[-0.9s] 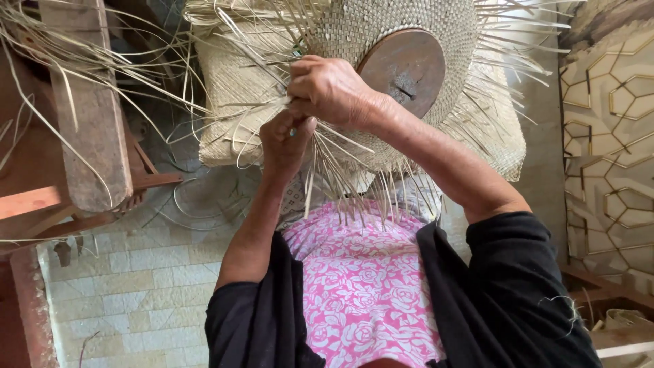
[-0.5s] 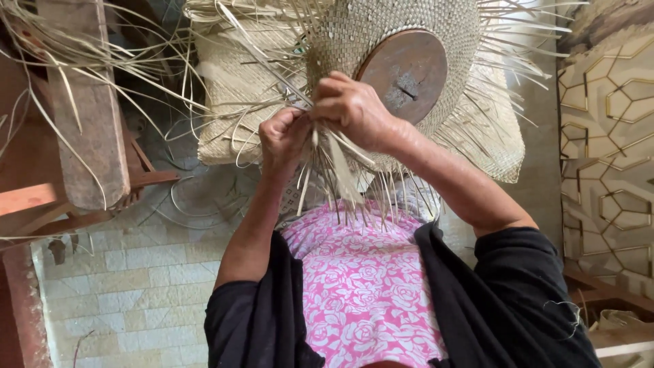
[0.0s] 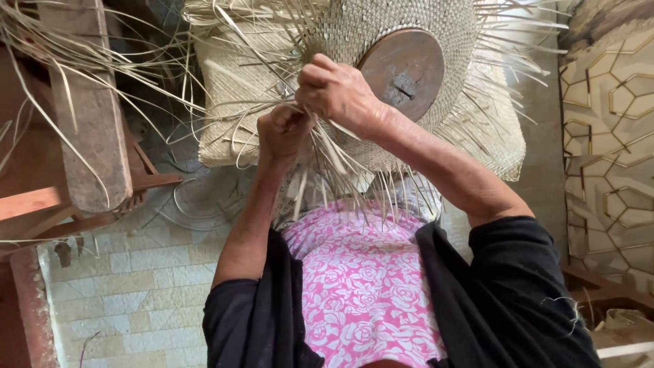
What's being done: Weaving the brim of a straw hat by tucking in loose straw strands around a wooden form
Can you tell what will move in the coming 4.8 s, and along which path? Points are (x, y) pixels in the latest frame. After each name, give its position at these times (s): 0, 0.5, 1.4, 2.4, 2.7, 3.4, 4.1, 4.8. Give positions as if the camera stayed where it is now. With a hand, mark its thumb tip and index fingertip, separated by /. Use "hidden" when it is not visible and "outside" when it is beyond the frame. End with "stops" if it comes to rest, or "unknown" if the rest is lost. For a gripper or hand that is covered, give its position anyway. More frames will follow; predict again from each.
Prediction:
left hand: (313, 113)/(306, 121) (310, 109)/(311, 107) (314, 108)/(310, 112) (332, 112)/(323, 120) (320, 109)/(312, 112) (312, 106)/(301, 126) (309, 120)/(306, 120) (301, 120)/(305, 116)
right hand: (294, 97)/(310, 99) (317, 116)/(320, 122) (308, 83)/(310, 91) (330, 125)/(319, 109) (328, 117)/(310, 98) (307, 159)/(316, 161) (325, 123)/(326, 96) (289, 114)/(308, 108)

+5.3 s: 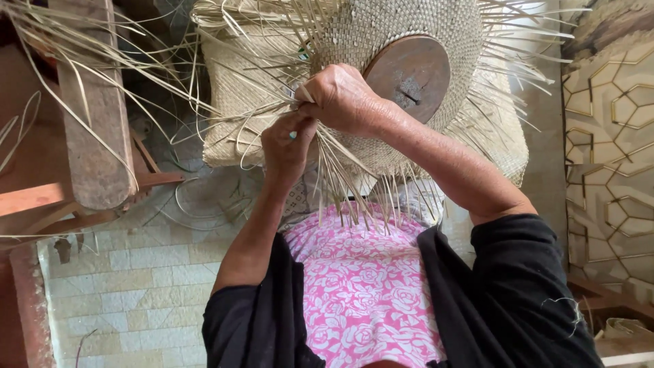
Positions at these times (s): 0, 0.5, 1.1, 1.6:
right hand: (296, 107)/(317, 110) (311, 117)/(312, 117) (314, 111)/(315, 114) (319, 106)/(325, 118)

